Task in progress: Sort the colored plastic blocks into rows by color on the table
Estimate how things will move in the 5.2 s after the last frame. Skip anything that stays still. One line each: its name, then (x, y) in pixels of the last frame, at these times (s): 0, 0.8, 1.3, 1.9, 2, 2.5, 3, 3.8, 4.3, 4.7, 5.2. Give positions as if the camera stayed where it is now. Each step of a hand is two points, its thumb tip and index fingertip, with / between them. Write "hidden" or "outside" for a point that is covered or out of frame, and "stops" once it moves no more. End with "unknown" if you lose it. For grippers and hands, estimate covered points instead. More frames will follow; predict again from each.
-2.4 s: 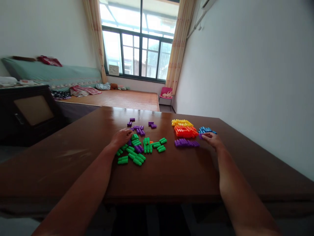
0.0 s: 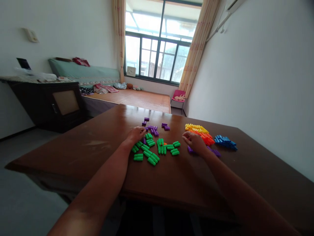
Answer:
purple plastic block: (164, 125) (161, 125) (217, 145) (217, 153) (217, 153) (217, 151) (217, 150) (216, 149) hidden hidden hidden
purple plastic block: hidden hidden hidden hidden hidden hidden hidden hidden (155, 134) (154, 133) (197, 133)
purple plastic block: hidden hidden hidden hidden hidden hidden hidden hidden (150, 132) (142, 131) (144, 129)
left hand: (146, 131)/(145, 132) (147, 132)/(147, 134) (146, 132)/(146, 133) (147, 133)/(146, 134) (147, 133)/(146, 134) (154, 129)/(155, 129) (198, 155)/(192, 143) (194, 149)/(190, 139) (143, 131)/(147, 128) (142, 133)/(145, 128) (145, 132)/(141, 128)
right hand: (184, 137)/(184, 137) (162, 128)/(161, 125) (218, 148)/(215, 140) (212, 141)/(209, 137) (206, 139)/(203, 136) (217, 147)/(217, 142) (210, 154)/(212, 145) (220, 149)/(222, 143) (173, 140)/(169, 136) (155, 136)/(152, 132) (198, 136)/(195, 132)

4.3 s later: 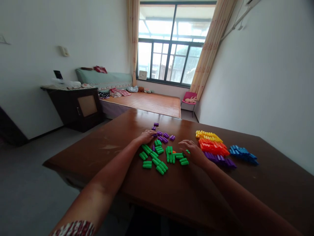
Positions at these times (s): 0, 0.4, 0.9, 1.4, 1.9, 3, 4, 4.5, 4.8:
purple plastic block: (165, 140) (163, 138) (209, 142) (203, 160) (215, 168) (216, 168) (216, 165) (219, 165) hidden
purple plastic block: (160, 138) (152, 136) (154, 134) (198, 158) (203, 165) (203, 165) (208, 162) (206, 162) hidden
left hand: (153, 137)/(157, 133) (152, 139)/(155, 133) (154, 138)/(151, 134) (199, 164)/(199, 155) (205, 171)/(207, 162) (204, 173)/(204, 162) (210, 170)/(208, 162) (206, 166)/(206, 160) (160, 137)/(160, 134)
right hand: (183, 149)/(179, 144) (164, 142)/(161, 138) (210, 146)/(207, 141) (205, 165)/(202, 157) (215, 171)/(215, 166) (218, 172)/(216, 166) (219, 171)/(218, 166) (223, 162)/(223, 164) (196, 163)/(193, 161)

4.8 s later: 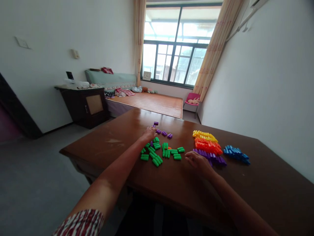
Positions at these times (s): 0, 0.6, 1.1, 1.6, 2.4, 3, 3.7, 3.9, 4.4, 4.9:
purple plastic block: (154, 127) (154, 128) (158, 132) (180, 141) hidden hidden hidden hidden hidden hidden
small bunch of purple blocks: (164, 134) (159, 132) (164, 134) (220, 161) (200, 159) (205, 158) (216, 161) (218, 167) (218, 163) (215, 165)
left hand: (158, 135)/(158, 132) (153, 132)/(157, 128) (158, 136)/(160, 132) (178, 145)/(180, 141) (190, 163)/(190, 158) (192, 160)/(193, 157) (194, 160)/(198, 157) (194, 160)/(197, 156) (195, 159)/(199, 157) (151, 142)/(155, 142)
right hand: (188, 158)/(186, 157) (163, 134)/(161, 132) (165, 136)/(163, 133) (218, 166)/(213, 157) (201, 165)/(200, 159) (208, 164)/(204, 156) (216, 167)/(219, 167) (216, 169)/(218, 168) (223, 164)/(220, 162) (197, 161)/(194, 156)

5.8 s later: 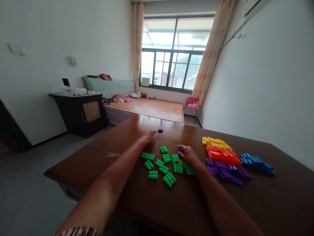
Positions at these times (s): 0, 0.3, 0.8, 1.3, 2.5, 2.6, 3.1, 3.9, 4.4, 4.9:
purple plastic block: (181, 150) (181, 149) (182, 149) (183, 149) (236, 172) (237, 173) (239, 170) (244, 173) hidden hidden
purple plastic block: (160, 130) (160, 130) (160, 130) (166, 135) (221, 169) (225, 171) (228, 172) (224, 169) hidden hidden
left hand: (152, 137)/(156, 132) (156, 132)/(159, 126) (159, 134)/(160, 132) (164, 137)/(166, 133) (210, 171)/(216, 163) (213, 174)/(221, 166) (214, 169)/(227, 171) (213, 166)/(216, 165) (212, 172)/(216, 169) (169, 185)/(173, 175)
right hand: (179, 152)/(177, 147) (179, 152)/(178, 147) (179, 151)/(179, 147) (181, 150)/(180, 147) (236, 178)/(232, 168) (236, 178)/(231, 167) (244, 174)/(237, 166) (250, 175)/(243, 169) (252, 174)/(246, 170) (208, 171)/(203, 166)

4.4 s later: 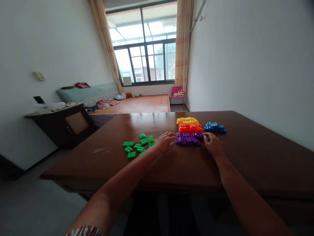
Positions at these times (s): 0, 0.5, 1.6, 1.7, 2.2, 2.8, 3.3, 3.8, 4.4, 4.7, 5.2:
orange plastic block: (155, 140) (155, 140) (202, 116) (200, 119) (199, 126) hidden hidden hidden hidden hidden hidden
green plastic block: hidden hidden (149, 137) (149, 137) (149, 137) (148, 137) (207, 128) (219, 137) (214, 137) stops
green plastic block: (162, 146) (162, 146) (162, 146) (162, 146) (162, 146) (162, 146) (162, 146) (162, 146) (162, 145) (167, 148) (224, 137)
left hand: (175, 142)/(178, 140) (142, 160)/(146, 153) (130, 138)/(132, 137) (129, 138)/(132, 137) (129, 138)/(132, 137) (128, 139)/(131, 138) (129, 139)/(131, 138) stops
right hand: (204, 136)/(202, 135) (173, 143)/(170, 141) (199, 119)/(199, 117) (199, 121)/(199, 119) (197, 121)/(192, 121) (150, 138)/(146, 136) (208, 126)/(210, 129) (217, 137)/(219, 135) (164, 149)/(160, 145) (171, 149)/(168, 146) (225, 135)/(229, 138)

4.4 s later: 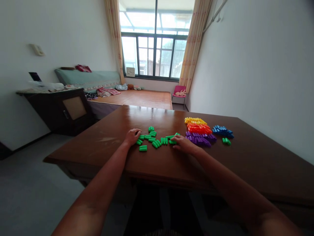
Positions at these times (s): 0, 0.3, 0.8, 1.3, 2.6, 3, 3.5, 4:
green plastic block: (173, 142) (179, 145) (232, 141) stops
green plastic block: (156, 144) (156, 144) (156, 144) (156, 144) (241, 135) (241, 143) hidden hidden
right hand: (175, 146)/(171, 141) (183, 147)/(180, 143) (233, 139)/(236, 143) (186, 138)/(182, 135) (241, 136)/(243, 135) (244, 140)/(246, 142) (228, 137)/(231, 134) unknown

